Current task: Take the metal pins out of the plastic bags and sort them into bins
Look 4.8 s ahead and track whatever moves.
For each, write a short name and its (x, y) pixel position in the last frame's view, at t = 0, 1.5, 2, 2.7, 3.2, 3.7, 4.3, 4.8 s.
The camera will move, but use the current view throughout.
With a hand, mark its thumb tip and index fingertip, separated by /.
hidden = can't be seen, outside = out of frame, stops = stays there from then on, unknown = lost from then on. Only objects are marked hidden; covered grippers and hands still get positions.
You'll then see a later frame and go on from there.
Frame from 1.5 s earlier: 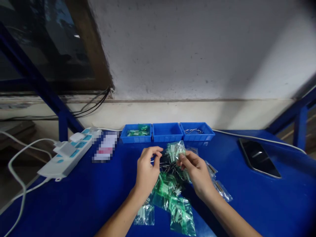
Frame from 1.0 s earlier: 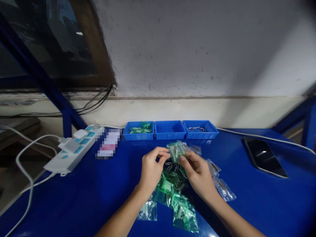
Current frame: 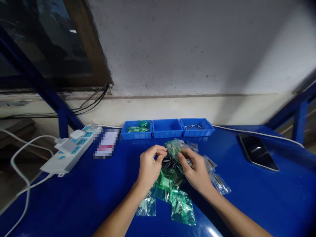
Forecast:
left hand: (163, 153)/(167, 152) (167, 151)/(165, 144) (173, 156)/(172, 153) (165, 152)/(168, 150) (163, 153)/(173, 154) (166, 149)/(168, 155) (168, 151)/(172, 156) (163, 150)/(167, 147)
right hand: (179, 154)/(177, 156) (181, 156)/(172, 152) (180, 151)/(176, 150) (177, 162)/(177, 164) (176, 152)/(176, 156) (180, 158)/(172, 154) (177, 154)/(173, 154) (177, 160)/(172, 147)

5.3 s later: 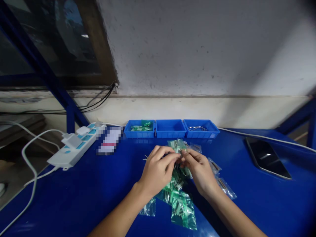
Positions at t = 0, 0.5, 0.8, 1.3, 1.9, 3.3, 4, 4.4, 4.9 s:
green plastic bag of pins: (181, 158) (172, 148) (179, 155) (171, 146) (180, 146) (177, 147) (173, 149) (179, 148) (144, 122)
left hand: (174, 158)/(181, 156) (168, 149)/(171, 151) (176, 160)/(182, 150) (167, 148)/(169, 152) (179, 157)/(181, 154) (170, 152)/(175, 150) (168, 147)/(170, 150) (180, 160)/(182, 152) (143, 121)/(145, 128)
right hand: (182, 150)/(179, 157) (181, 158)/(174, 151) (186, 148)/(183, 161) (179, 160)/(171, 154) (186, 148)/(182, 148) (183, 153)/(178, 156) (179, 159)/(172, 151) (183, 149)/(178, 151) (180, 156)/(176, 144)

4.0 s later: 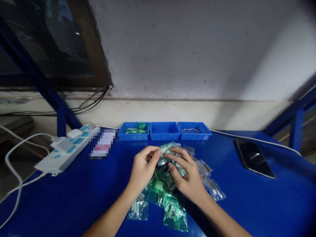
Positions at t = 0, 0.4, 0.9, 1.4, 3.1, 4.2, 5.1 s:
green plastic bag of pins: (167, 152) (173, 151) (139, 125) (136, 130) stops
green plastic bag of pins: hidden hidden (168, 151) (168, 151) (157, 147) (172, 151) (166, 150)
left hand: (161, 151)/(163, 153) (173, 163)/(174, 155) (137, 125)/(139, 131) (164, 152)/(164, 149) (155, 147)/(159, 146) (160, 158)/(171, 154) (158, 152)/(162, 150)
right hand: (172, 163)/(165, 154) (176, 152)/(171, 154) (173, 160)/(169, 148) (175, 155)/(172, 154) (163, 200)/(160, 193) unknown

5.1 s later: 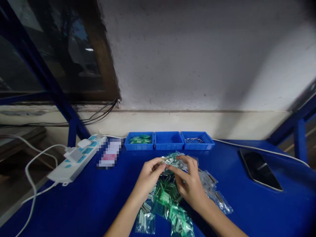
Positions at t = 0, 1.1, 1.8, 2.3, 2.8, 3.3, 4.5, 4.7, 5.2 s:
green plastic bag of pins: (171, 161) (176, 159) (171, 163) (175, 164) (172, 161) (170, 162) (178, 161) (177, 160) (172, 161)
left hand: (164, 162)/(168, 161) (164, 174)/(173, 171) (161, 161)/(164, 158) (161, 165)/(168, 170) (166, 163)/(168, 162) (162, 159)/(170, 169) (169, 168)/(176, 166) (172, 169)/(176, 169) (168, 164)/(171, 162)
right hand: (179, 172)/(167, 166) (180, 168)/(175, 163) (183, 177)/(188, 185) (176, 166)/(176, 168) (181, 167)/(175, 165) (178, 168)/(173, 162) (182, 162)/(177, 169) (181, 161)/(179, 165) (178, 168)/(174, 168)

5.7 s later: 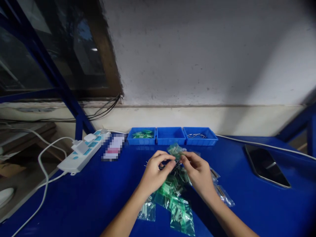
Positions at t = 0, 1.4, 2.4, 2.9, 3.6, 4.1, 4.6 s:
green plastic bag of pins: (175, 152) (178, 157) (180, 157) (173, 154) (167, 155) (178, 156) (177, 154)
left hand: (172, 160)/(176, 160) (173, 164)/(178, 157) (179, 168)/(179, 159) (167, 156)/(170, 155) (162, 150)/(169, 157) (174, 163)/(177, 157) (168, 158)/(173, 154)
right hand: (181, 157)/(178, 157) (184, 152)/(177, 160) (183, 153)/(180, 158) (179, 162)/(173, 160) (174, 167)/(168, 160) (180, 155)/(176, 156) (179, 159)/(173, 160)

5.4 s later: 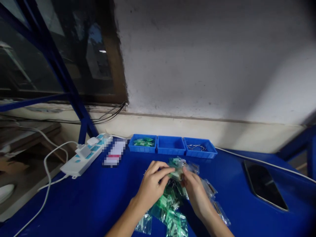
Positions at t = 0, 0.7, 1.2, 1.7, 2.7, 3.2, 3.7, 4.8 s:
green plastic bag of pins: (177, 168) (153, 148) (145, 142) stops
clear plastic bag of pins: hidden hidden (181, 165) (179, 167) (172, 178) (168, 178) (176, 176) (176, 173)
left hand: (167, 174)/(176, 170) (153, 147)/(153, 153) (157, 164)/(158, 167) (172, 179)/(174, 180) (170, 181)/(166, 180) (165, 170)/(166, 165) (170, 183)/(178, 182) (167, 178)/(175, 176)
right hand: (181, 170)/(176, 176) (174, 181)/(169, 171) (177, 174)/(175, 169) (181, 168)/(180, 168) (175, 173)/(173, 176) (176, 179)/(169, 175) (176, 170)/(174, 182) (180, 170)/(176, 182)

